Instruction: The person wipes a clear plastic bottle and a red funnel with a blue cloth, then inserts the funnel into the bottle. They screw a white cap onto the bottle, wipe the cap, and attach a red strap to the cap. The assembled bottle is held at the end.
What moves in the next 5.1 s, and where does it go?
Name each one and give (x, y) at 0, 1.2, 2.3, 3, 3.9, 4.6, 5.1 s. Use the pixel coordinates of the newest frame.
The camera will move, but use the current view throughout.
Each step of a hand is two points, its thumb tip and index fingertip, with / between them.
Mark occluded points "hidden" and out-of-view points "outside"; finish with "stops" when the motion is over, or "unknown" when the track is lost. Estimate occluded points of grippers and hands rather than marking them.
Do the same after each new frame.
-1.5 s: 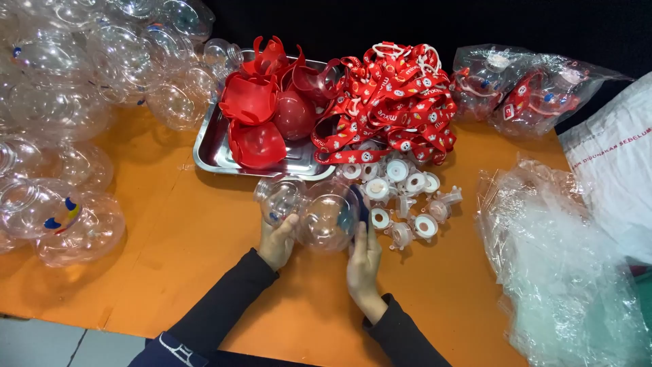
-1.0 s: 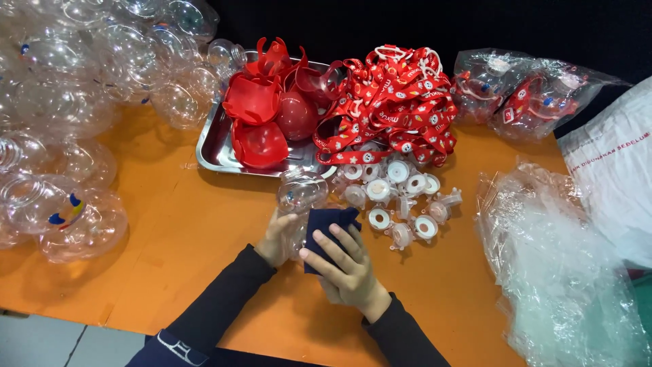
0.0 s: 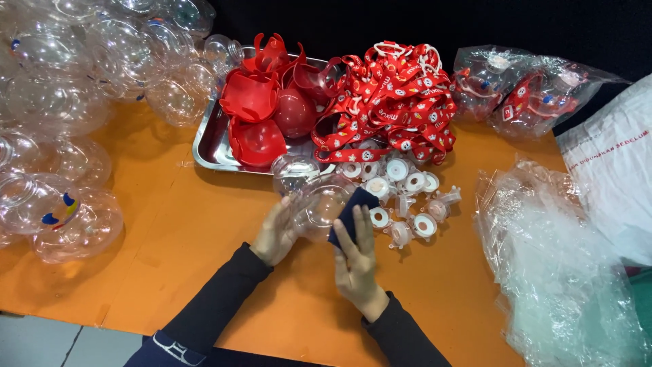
clear plastic bottle: (316, 199) (323, 218) (339, 242) (336, 243) (312, 200) (305, 191) (295, 187)
dark blue cloth: (352, 214) (356, 212) (367, 212) (365, 213) (337, 221) (330, 227) (331, 220)
left hand: (288, 198)/(310, 189) (330, 257)/(330, 206) (338, 287)/(346, 215) (335, 290)/(345, 228) (306, 233)/(312, 193) (287, 214)/(298, 183) (261, 198)/(303, 178)
right hand: (339, 244)/(340, 224) (357, 234)/(350, 211) (372, 232)/(368, 201) (375, 221)/(358, 196) (338, 252)/(326, 227) (323, 257)/(315, 234) (322, 245)/(326, 223)

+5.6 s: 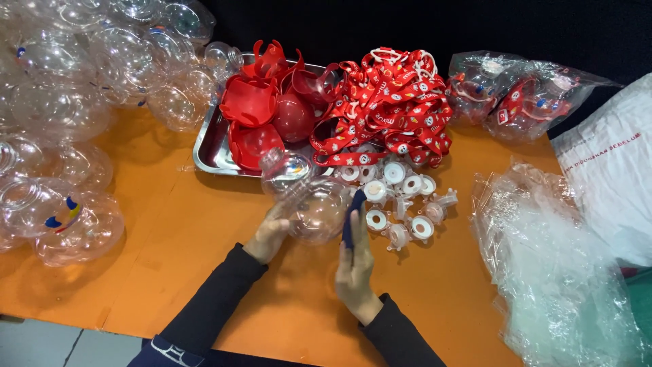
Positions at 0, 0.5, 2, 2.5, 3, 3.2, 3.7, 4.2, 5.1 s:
clear plastic bottle: (307, 199) (304, 196) (330, 226) (330, 227) (320, 238) (312, 237) (318, 253) (308, 235) (298, 212)
dark blue cloth: (352, 217) (325, 231) (362, 207) (354, 205) (346, 221) (338, 235) (343, 229) (341, 218) (315, 240)
left hand: (288, 224)/(304, 192) (304, 225)/(304, 204) (333, 268)/(327, 199) (332, 273)/(329, 205) (329, 270)/(319, 206) (323, 262)/(320, 208) (320, 271)/(335, 223) (300, 245)/(321, 210) (293, 228)/(312, 204)
right hand: (347, 241)/(357, 214) (320, 262)/(311, 239) (367, 226)/(363, 196) (361, 237)/(345, 203) (348, 246)/(341, 224) (347, 268)/(329, 246) (356, 264)/(338, 233) (350, 240)/(342, 214) (315, 284)/(298, 254)

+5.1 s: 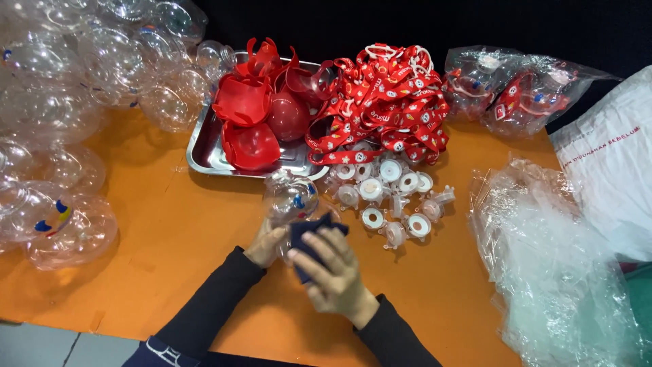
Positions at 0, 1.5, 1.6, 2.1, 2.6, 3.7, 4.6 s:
clear plastic bottle: (293, 212) (306, 218) (302, 215) (310, 231) (309, 236) (305, 215) (322, 205)
dark blue cloth: (311, 241) (350, 214) (346, 222) (355, 209) (341, 210) (353, 243) (412, 195)
left hand: (288, 228)/(308, 204) (293, 223)/(299, 199) (293, 225)/(294, 191) (331, 251)/(323, 222) (323, 256)/(318, 218) (315, 237)/(296, 189) (312, 229)/(301, 178)
right hand: (311, 284)/(293, 255) (356, 231)/(342, 216) (351, 235)/(354, 206) (367, 229)/(356, 205) (346, 236)/(341, 211) (368, 253)/(381, 245) (415, 197)/(417, 196)

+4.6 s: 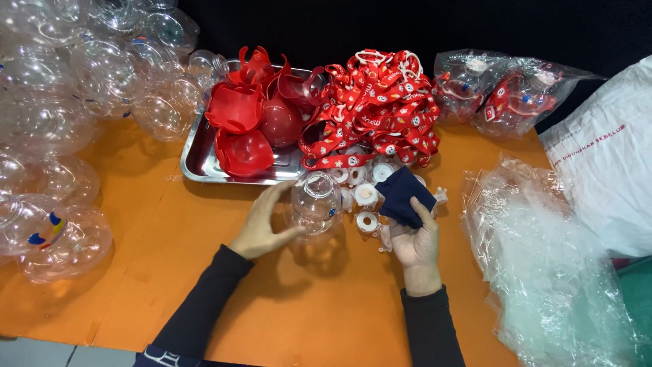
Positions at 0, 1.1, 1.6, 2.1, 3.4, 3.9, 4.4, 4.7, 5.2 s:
dark blue cloth: (404, 197) (407, 199) (407, 200) (408, 200) (354, 218) (394, 229) (403, 227) (388, 227) (376, 218)
red plastic funnel: (243, 152) (252, 145) (250, 152) (269, 164) (350, 244) (349, 230) (357, 225) (346, 223) (339, 223)
left hand: (307, 233)/(295, 182) (239, 159)/(243, 153) (250, 162)/(243, 150) (259, 164)/(253, 161) (340, 282)/(332, 274) (322, 230)/(337, 218) (334, 229)/(344, 218) (341, 245)/(346, 239) (333, 247)/(337, 227)
right hand: (408, 198)/(409, 198) (415, 198)/(415, 198) (416, 199)/(417, 198) (415, 201)/(416, 199) (367, 223)/(363, 204) (387, 230)/(377, 211) (385, 238)/(385, 229) (365, 224)/(368, 224) (382, 228)/(376, 214)

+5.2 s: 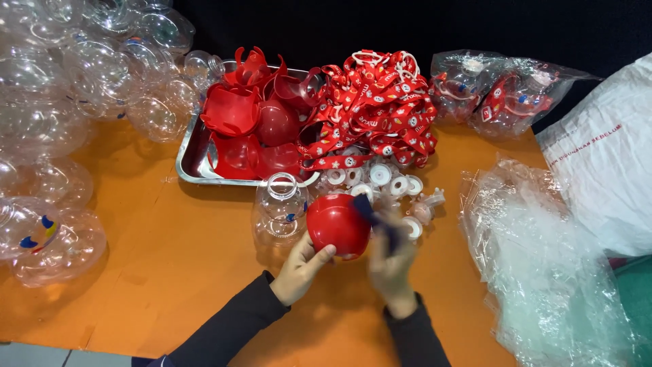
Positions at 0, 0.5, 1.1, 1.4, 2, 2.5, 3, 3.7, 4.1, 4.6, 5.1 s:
dark blue cloth: (375, 219) (357, 220) (350, 230) (345, 231) (348, 228) (338, 239) (332, 245) (328, 245) (327, 248) (327, 247) (337, 239)
red plastic funnel: (338, 224) (341, 239) (336, 240) (335, 242) (336, 244) (328, 258) (328, 261) (330, 253) (333, 238) (334, 242) (327, 255)
left hand: (331, 248)/(336, 228) (339, 262)/(348, 247) (338, 262)/(343, 254) (337, 262)/(335, 261) (338, 267)/(333, 267) (328, 277)/(317, 278) (333, 279)/(321, 280) (332, 272)/(319, 275) (329, 271)/(315, 274) (334, 268)/(321, 270) (327, 271)/(316, 273)
right hand: (381, 229)/(375, 215) (364, 236)/(352, 211) (357, 246)/(348, 220) (355, 245)/(339, 224) (354, 245)/(345, 219) (338, 265)/(325, 236) (332, 277)/(318, 244) (335, 271)/(317, 244) (332, 276)/(318, 248) (333, 275)/(317, 248) (339, 266)/(328, 239)

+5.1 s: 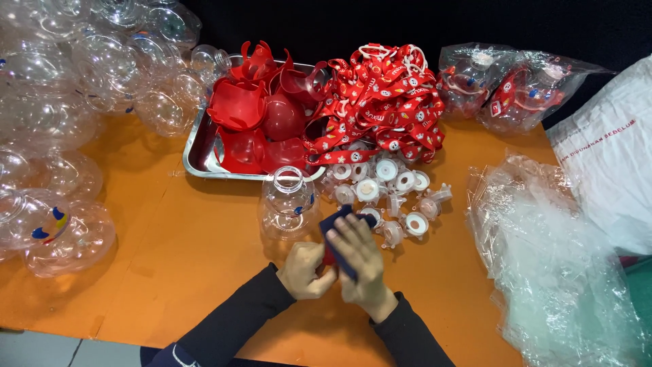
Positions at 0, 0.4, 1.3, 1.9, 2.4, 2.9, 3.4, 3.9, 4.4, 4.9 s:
dark blue cloth: (341, 234) (350, 223) (345, 236) (345, 235) (339, 234) (344, 228) (351, 224) (340, 230) (327, 245) (345, 237)
red plastic funnel: (331, 251) (339, 241) (325, 224) (328, 226) (325, 224) (325, 224) (329, 228) (326, 226) (329, 213) (330, 229)
left hand: (332, 267)/(320, 269) (337, 261)/(325, 269) (321, 249)/(324, 246) (322, 251)/(325, 249) (322, 247)/(324, 247) (322, 247)/(324, 248) (325, 251)/(327, 248) (322, 248)/(321, 252) (316, 239)/(324, 233) (321, 244)/(324, 244)
right hand: (344, 261)/(333, 234) (358, 249)/(344, 217) (346, 263)/(343, 233) (351, 264)/(344, 234) (345, 263)/(337, 234) (351, 255)/(343, 223) (358, 252)/(350, 219) (347, 260)/(336, 228) (334, 276)/(318, 250) (351, 269)/(336, 238)

